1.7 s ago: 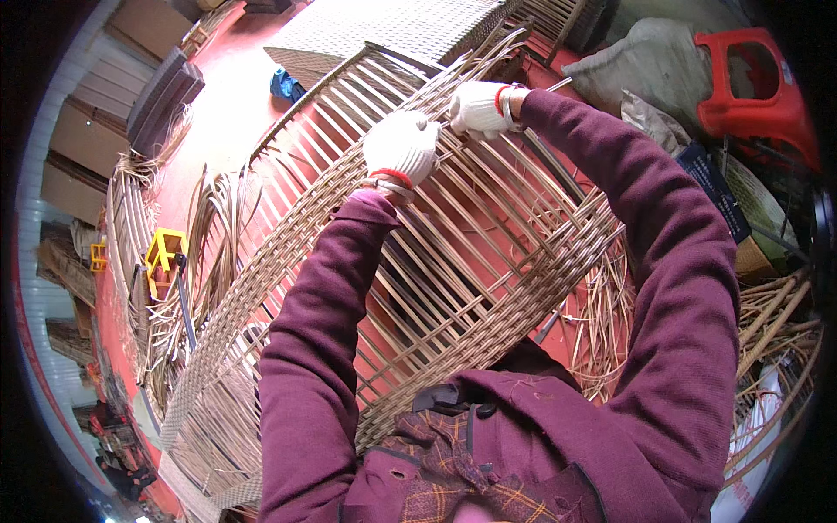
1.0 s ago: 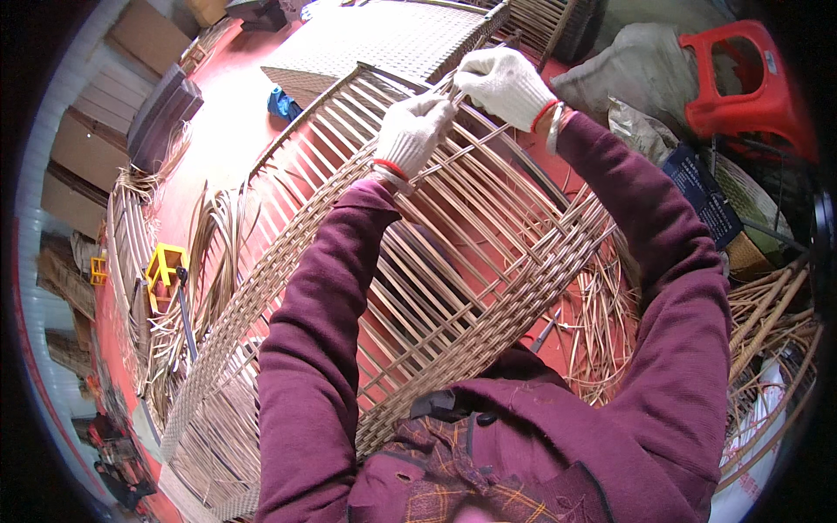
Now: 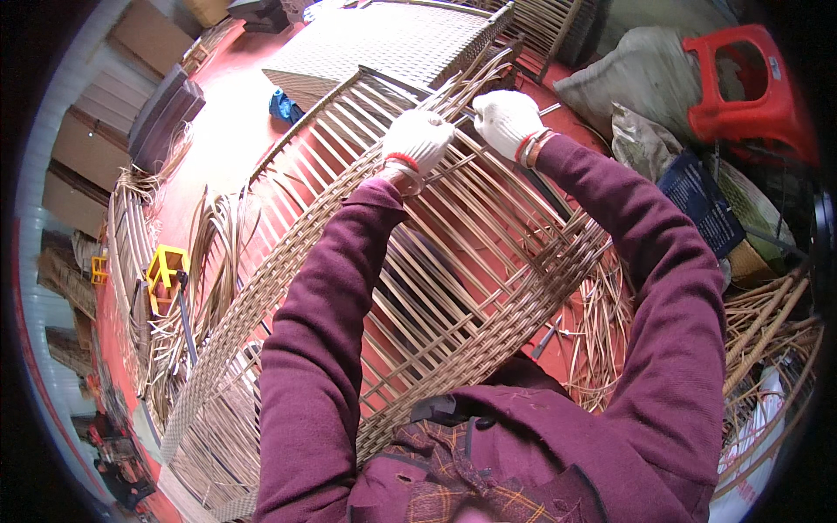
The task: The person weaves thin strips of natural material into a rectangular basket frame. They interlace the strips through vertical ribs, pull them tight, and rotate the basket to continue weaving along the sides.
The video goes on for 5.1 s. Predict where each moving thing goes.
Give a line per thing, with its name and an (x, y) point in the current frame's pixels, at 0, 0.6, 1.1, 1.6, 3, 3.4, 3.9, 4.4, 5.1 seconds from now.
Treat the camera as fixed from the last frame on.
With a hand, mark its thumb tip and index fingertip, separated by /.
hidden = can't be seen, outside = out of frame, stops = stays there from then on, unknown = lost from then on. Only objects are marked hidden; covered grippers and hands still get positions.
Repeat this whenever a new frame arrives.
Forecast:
woven rattan basket frame: (399, 281) (407, 278) (387, 294) (389, 290) (399, 285) (401, 289) (406, 303) (385, 302) (389, 309)
thin rattan strip: (464, 118) (476, 116) (470, 122) (460, 135) hidden hidden hidden hidden hidden
thin rattan strip: (451, 331) (451, 331) (451, 331) (451, 331) (505, 240) (513, 254) (505, 299) (487, 274) (503, 265)
left hand: (451, 129)/(441, 136) (463, 131)/(455, 131) (383, 174)/(385, 168) (408, 180)/(399, 184) (510, 273)/(504, 271) (515, 281)/(511, 285) (469, 271)/(489, 262) (486, 297)/(469, 305) (512, 296)/(503, 295)
right hand: (476, 115)/(483, 115) (483, 117)/(478, 119) (543, 44)/(550, 45) (510, 139)/(505, 138) (556, 251)/(554, 242) (558, 255)/(556, 246) (553, 256)/(552, 247) (528, 267)/(519, 253) (522, 259)/(531, 250)

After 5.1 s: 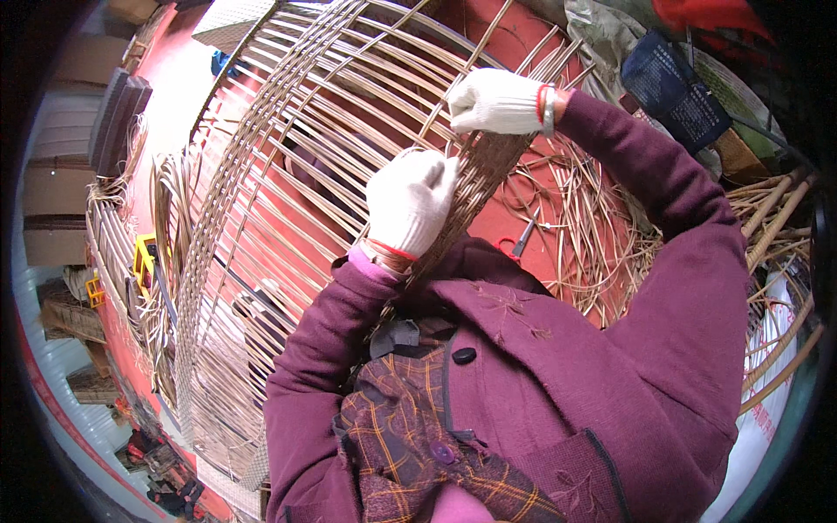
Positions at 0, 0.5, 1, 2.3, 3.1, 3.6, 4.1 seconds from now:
woven rattan basket frame: (320, 203) (323, 188) (323, 186) (319, 171) (318, 180) (310, 188) (299, 202)
thin rattan strip: (438, 137) (454, 98) (460, 90) (477, 70) (480, 70) (479, 69) (479, 42)
left hand: (448, 164)/(439, 166) (463, 110)/(456, 118) (474, 113)/(464, 116) (474, 78)/(462, 99) (472, 79)/(461, 102) (473, 81)/(463, 103) (490, 67)/(472, 80)
right hand: (456, 126)/(468, 119) (488, 94)/(480, 95) (476, 98)/(482, 94) (495, 64)/(501, 65) (497, 69)/(507, 69) (504, 74)/(507, 68) (502, 63)/(502, 60)

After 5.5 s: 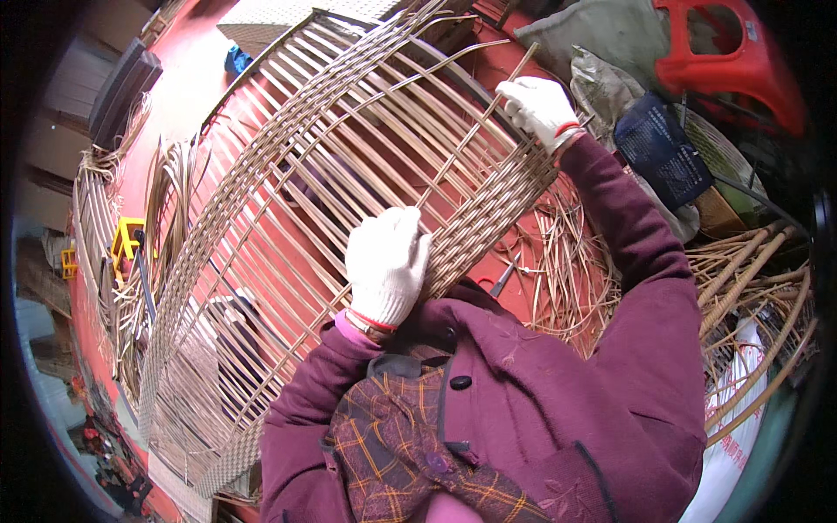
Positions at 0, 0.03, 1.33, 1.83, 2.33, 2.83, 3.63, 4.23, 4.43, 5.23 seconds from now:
woven rattan basket frame: (314, 242) (315, 241) (306, 256) (238, 342) (235, 363) (216, 393) (254, 307) (242, 354) (242, 368) (218, 388)
thin rattan strip: (438, 180) (438, 179) (264, 384) (264, 384) (264, 384) (264, 384) (264, 384) (247, 386) (248, 403) (252, 444)
left hand: (429, 236)/(419, 212) (428, 234)/(417, 212) (228, 275)/(220, 272) (194, 356)/(187, 351) (257, 459)/(224, 433) (258, 445)/(236, 430) (335, 307)/(312, 290) (254, 454)/(248, 451) (252, 466)/(248, 463) (262, 486)/(254, 482)
right hand: (503, 87)/(502, 99) (503, 88)/(504, 102) (470, 11)/(468, 22) (247, 181)/(246, 174) (171, 347)/(150, 331) (176, 331)/(159, 315) (225, 143)/(198, 164) (238, 338)/(230, 340) (234, 354)/(226, 355) (240, 430)/(236, 434)

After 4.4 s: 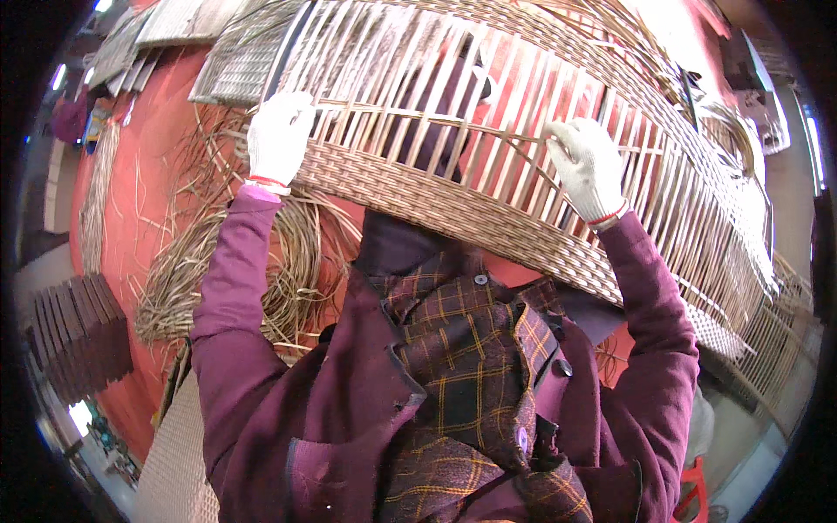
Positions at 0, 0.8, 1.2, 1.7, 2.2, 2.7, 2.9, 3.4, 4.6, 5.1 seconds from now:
woven rattan basket frame: (536, 150) (509, 105) (475, 79) (485, 78) (473, 76) (481, 83) (479, 87) (489, 101) (528, 135) (547, 132)
thin rattan strip: (432, 118) (338, 106) (282, 103) (284, 102) (281, 105) (280, 97) (288, 91) (293, 106) (345, 107) (390, 114)
left hand: (307, 110)/(307, 102) (252, 118)/(254, 104) (247, 110)/(253, 98) (257, 107)/(259, 107) (254, 118)/(260, 104) (252, 109)/(257, 90) (257, 101)/(268, 82) (260, 108)/(261, 104) (259, 104)/(275, 90) (257, 100)/(269, 91)
right hand: (553, 143)/(552, 130) (414, 114)/(408, 106) (292, 99)/(284, 93) (285, 99)/(288, 96) (285, 111)/(296, 106) (283, 107)/(295, 104) (284, 107)/(292, 102) (297, 95)/(290, 86) (403, 100)/(413, 103) (498, 145)/(503, 140)

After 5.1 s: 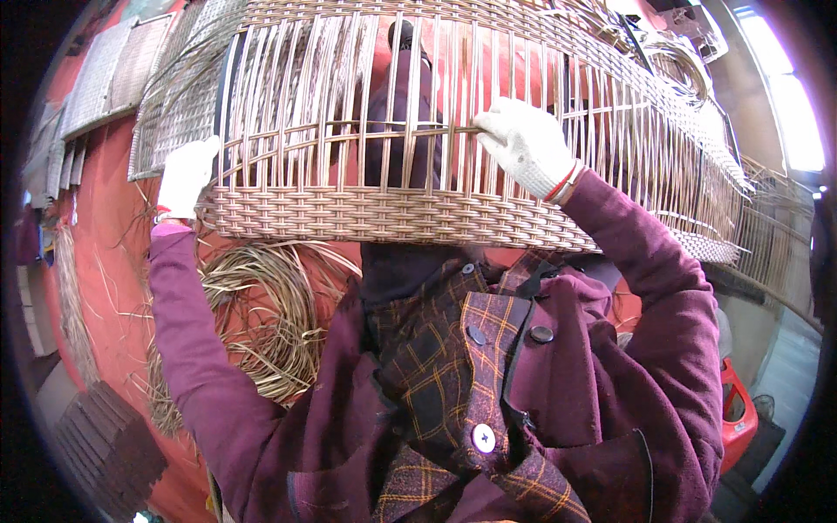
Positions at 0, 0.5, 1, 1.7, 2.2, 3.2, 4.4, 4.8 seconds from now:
woven rattan basket frame: (523, 111) (492, 109) (476, 94) (468, 81) (476, 103) (518, 104) (530, 141) (523, 125)
thin rattan strip: (353, 131) (335, 135) (227, 163) (206, 163) (239, 151) (307, 128) (456, 161) (456, 161)
left hand: (206, 155)/(215, 142) (210, 147)/(219, 137) (214, 181)/(215, 169) (205, 152)/(206, 145) (197, 158)/(196, 155) (209, 167)/(210, 179) (187, 172)/(184, 180) (184, 185)/(179, 185)
right hand: (483, 137)/(486, 130) (482, 137)/(486, 132) (304, 132)/(300, 124) (253, 140)/(249, 137) (203, 150)/(206, 149) (424, 125)/(413, 116) (587, 250)/(605, 204) (598, 243)/(610, 209)

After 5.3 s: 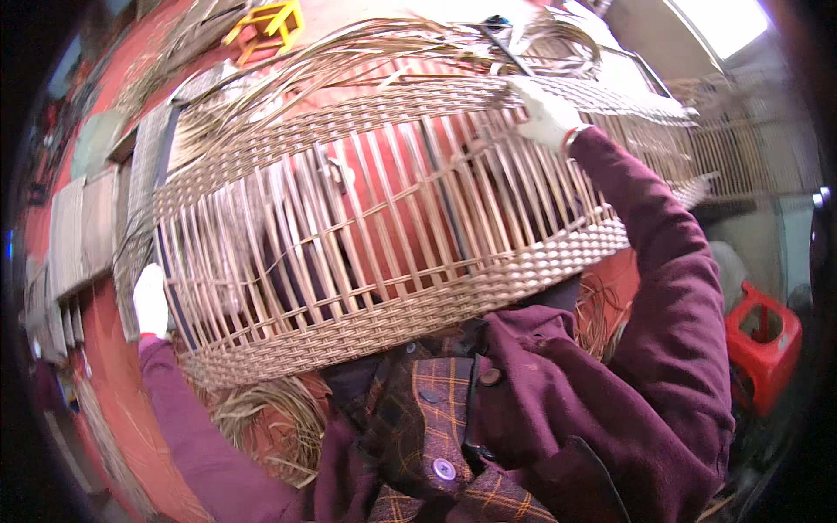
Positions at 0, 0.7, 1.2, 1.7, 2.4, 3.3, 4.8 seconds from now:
woven rattan basket frame: (412, 209) (385, 218) (386, 226) (366, 188) (362, 213) (297, 282) (263, 310)
left hand: (156, 269)/(156, 259) (132, 210)/(130, 215) (153, 230)/(145, 227) (411, 307)/(379, 267) (289, 330)/(261, 318) (191, 358)/(211, 332) (286, 375)/(287, 381)
right hand: (523, 118)/(512, 80) (535, 108)/(513, 74) (538, 123)/(531, 91) (498, 282)/(490, 252) (499, 240)/(487, 214) (291, 367)/(250, 359) (293, 362)/(254, 354)

